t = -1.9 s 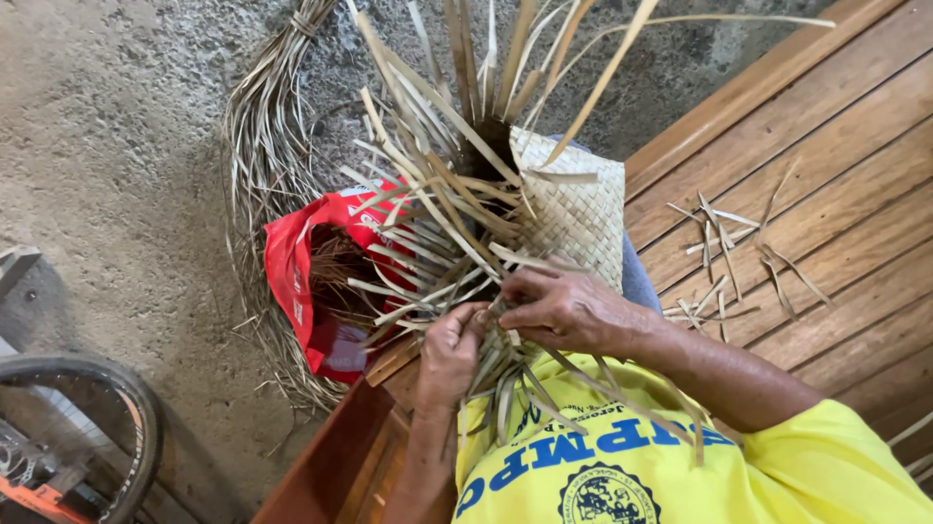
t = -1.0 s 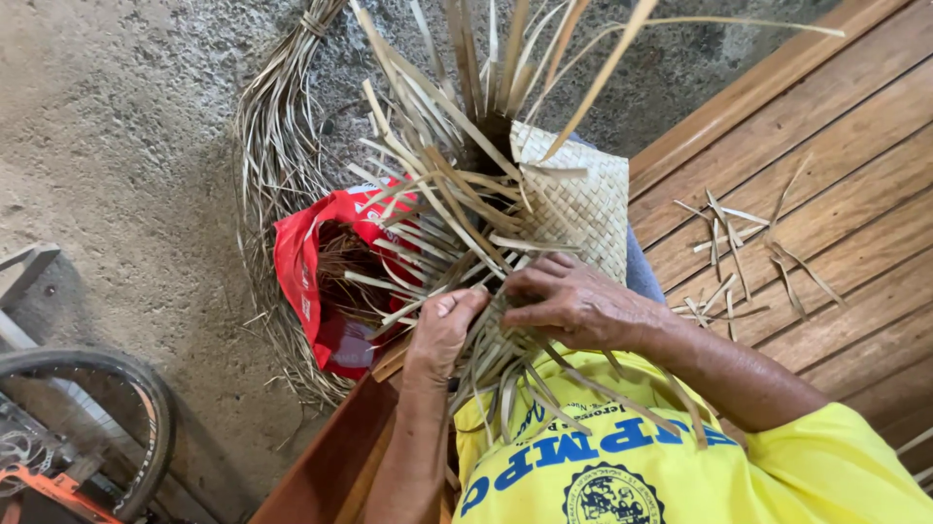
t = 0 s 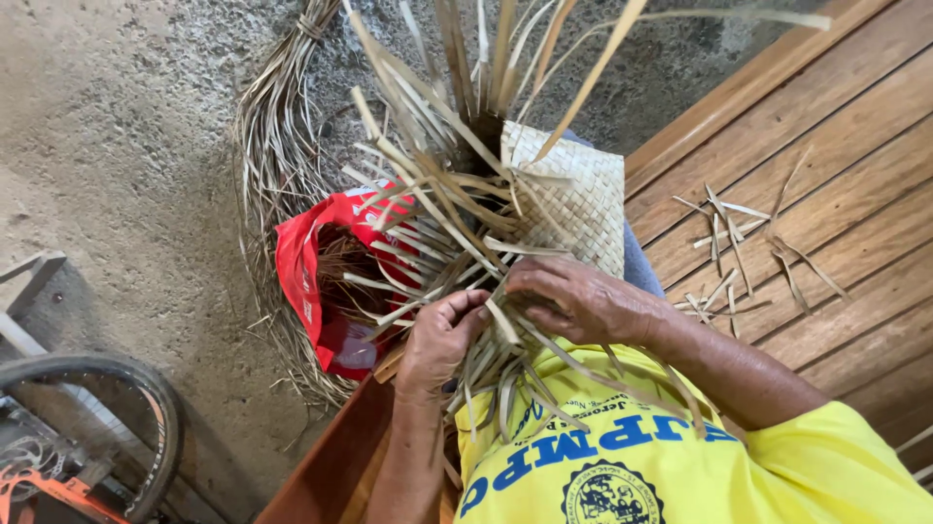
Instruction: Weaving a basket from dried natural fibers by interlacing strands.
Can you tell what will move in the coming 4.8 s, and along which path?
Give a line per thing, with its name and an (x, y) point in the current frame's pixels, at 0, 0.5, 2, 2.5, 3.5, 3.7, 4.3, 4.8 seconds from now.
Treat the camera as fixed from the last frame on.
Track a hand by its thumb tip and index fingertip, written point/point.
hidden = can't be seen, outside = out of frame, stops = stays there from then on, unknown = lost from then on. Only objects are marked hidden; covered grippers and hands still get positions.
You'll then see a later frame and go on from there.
right hand: (524, 312)/(498, 285) (521, 311)/(494, 291) (523, 308)/(494, 292) (510, 321)/(492, 299) (503, 307)/(497, 298) (499, 301)/(494, 295) (537, 321)/(525, 290) (523, 328)/(505, 315)

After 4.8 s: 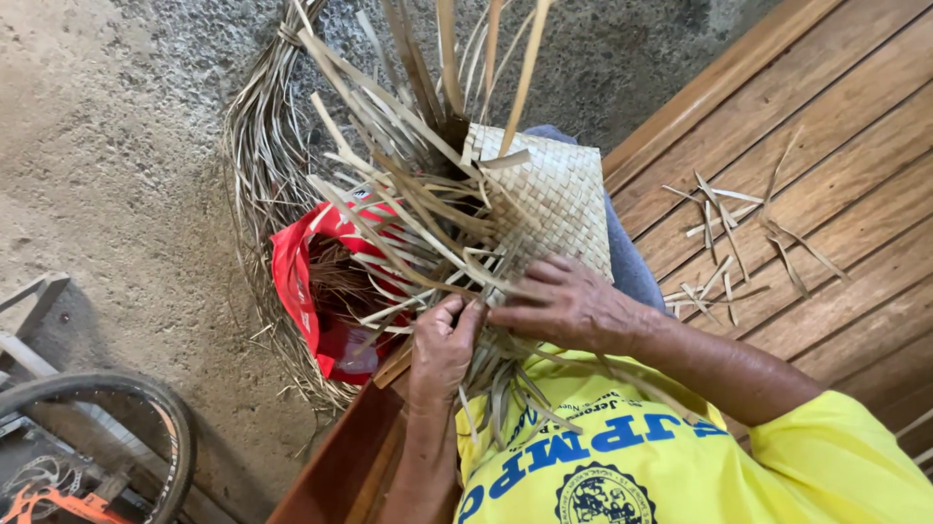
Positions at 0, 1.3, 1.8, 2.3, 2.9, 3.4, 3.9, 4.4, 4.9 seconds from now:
left hand: (474, 306)/(484, 316) (468, 305)/(470, 317) (476, 306)/(482, 296) (479, 289)/(491, 282) (494, 282)/(496, 279) (503, 282)/(502, 287) (502, 290)/(505, 288) (494, 288)/(492, 300) (494, 280)/(489, 303)
right hand: (509, 331)/(491, 319) (482, 291)/(471, 283) (509, 306)/(483, 293) (521, 312)/(497, 301) (489, 273)/(461, 260) (512, 296)/(490, 289) (497, 287)/(494, 281) (530, 291)/(546, 290) (525, 332)/(545, 311)

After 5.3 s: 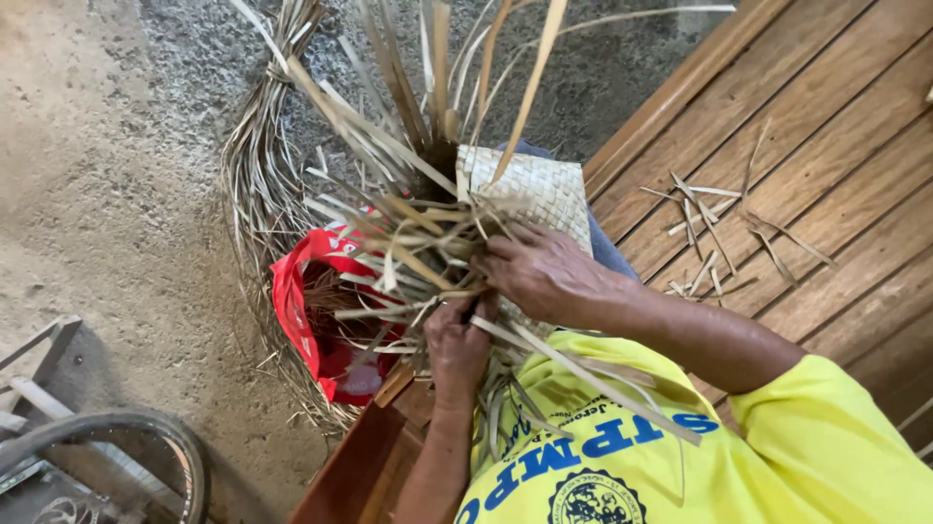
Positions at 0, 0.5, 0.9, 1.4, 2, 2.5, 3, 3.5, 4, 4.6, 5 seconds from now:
left hand: (489, 296)/(488, 298) (472, 295)/(481, 291) (479, 282)/(488, 303) (488, 299)/(490, 294) (479, 295)/(479, 293) (493, 292)/(486, 321) (473, 301)/(474, 298) (467, 294)/(474, 306) (474, 317)/(478, 318) (468, 340)/(471, 336) (436, 328)/(433, 367)
right hand: (481, 279)/(492, 270) (496, 275)/(479, 274) (504, 302)/(488, 299) (491, 289)/(485, 286) (518, 295)/(509, 285) (547, 294)/(511, 276) (489, 300)/(480, 294) (478, 328)/(477, 318) (491, 340)/(490, 330) (497, 324)/(493, 329) (468, 322)/(477, 317)

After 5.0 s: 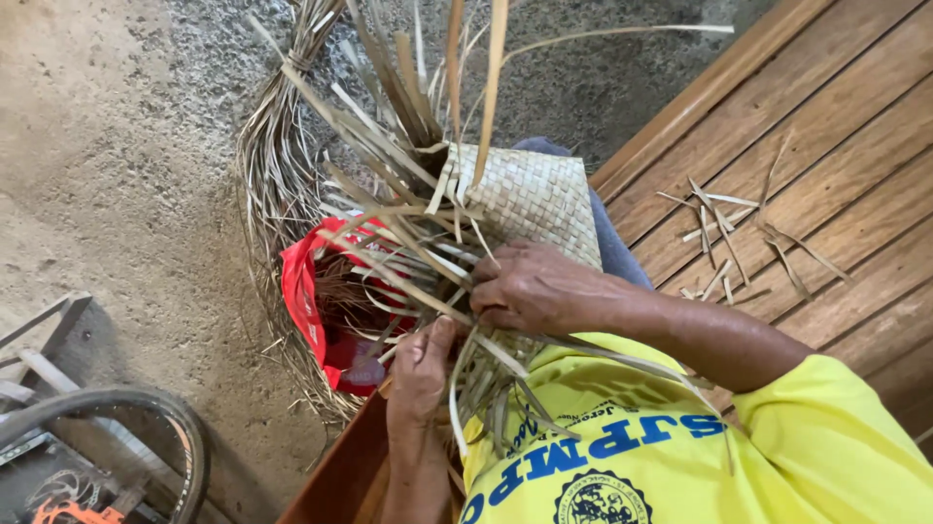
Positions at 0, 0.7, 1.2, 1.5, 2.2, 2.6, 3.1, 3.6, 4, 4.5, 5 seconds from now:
partly woven straw basket: (501, 243) (503, 253) (528, 256) (527, 258) (526, 263) (523, 262) (527, 260) (530, 257) stops
left hand: (446, 321)/(441, 359) (456, 343)/(458, 333) (488, 363)/(489, 354) (489, 361)/(494, 352) (485, 365)/(494, 354) (491, 355)/(493, 349) (489, 344)/(494, 344) (490, 343)/(495, 338) (473, 344)/(481, 322) (487, 327)/(483, 313) (488, 318)/(493, 314)
right hand: (481, 316)/(490, 312) (516, 336)/(526, 325) (552, 356)/(559, 360) (560, 353)/(549, 336) (491, 360)/(481, 345) (492, 336)/(505, 328) (525, 316)/(532, 312) (512, 334)/(507, 319) (507, 323)/(508, 313) (502, 316)/(503, 311) (503, 308)/(510, 309)

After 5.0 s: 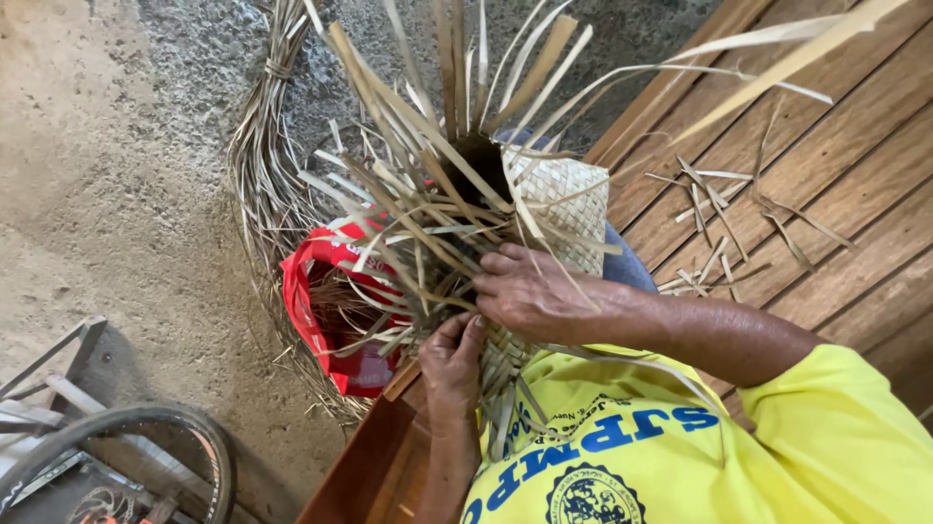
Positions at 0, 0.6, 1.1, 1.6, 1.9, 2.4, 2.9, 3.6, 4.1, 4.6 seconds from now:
left hand: (478, 318)/(484, 314) (475, 319)/(480, 318) (482, 324)/(486, 325) (474, 318)/(477, 321) (478, 315)/(477, 342) (481, 314)/(487, 320) (485, 304)/(498, 307) (478, 304)/(492, 300) (479, 307)/(494, 320) (488, 308)/(499, 320)
right hand: (488, 311)/(495, 311) (513, 288)/(506, 259) (519, 273)/(507, 261) (528, 262)/(514, 224) (518, 309)/(480, 300) (479, 304)/(488, 311) (515, 332)/(491, 326) (497, 317)/(487, 307) (509, 295)/(497, 288) (503, 318)/(492, 306)

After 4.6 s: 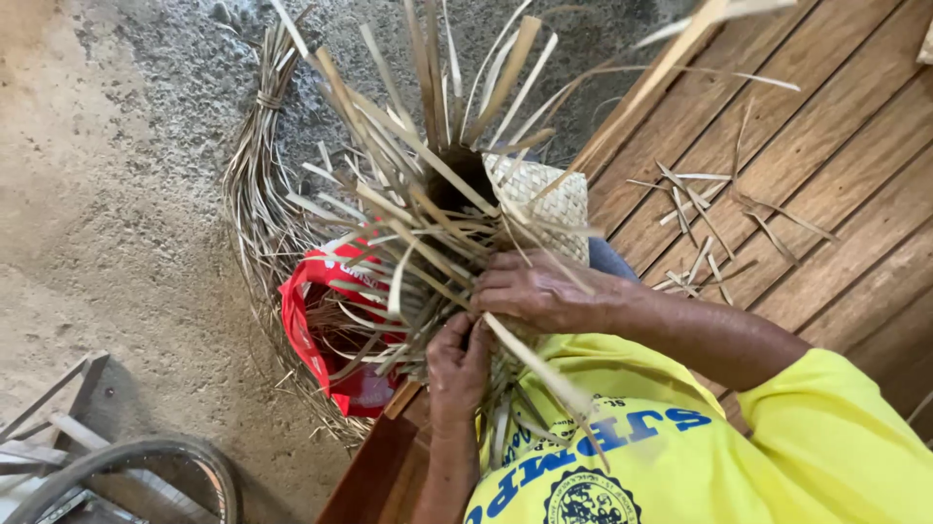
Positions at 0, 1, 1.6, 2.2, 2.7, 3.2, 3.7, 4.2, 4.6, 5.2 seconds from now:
left hand: (479, 319)/(490, 331) (480, 320)/(484, 323) (480, 320)/(489, 329) (474, 302)/(465, 344) (486, 299)/(491, 310) (491, 315)/(490, 312) (481, 306)/(492, 323) (496, 299)/(503, 322) (501, 304)/(501, 298) (489, 310)/(492, 310)
right hand: (491, 328)/(481, 317) (481, 303)/(475, 295) (513, 331)/(484, 323) (535, 345)/(509, 336) (547, 311)/(513, 303) (535, 325)/(501, 315) (507, 312)/(506, 303) (529, 310)/(523, 295) (532, 306)/(504, 302) (545, 306)/(514, 304)

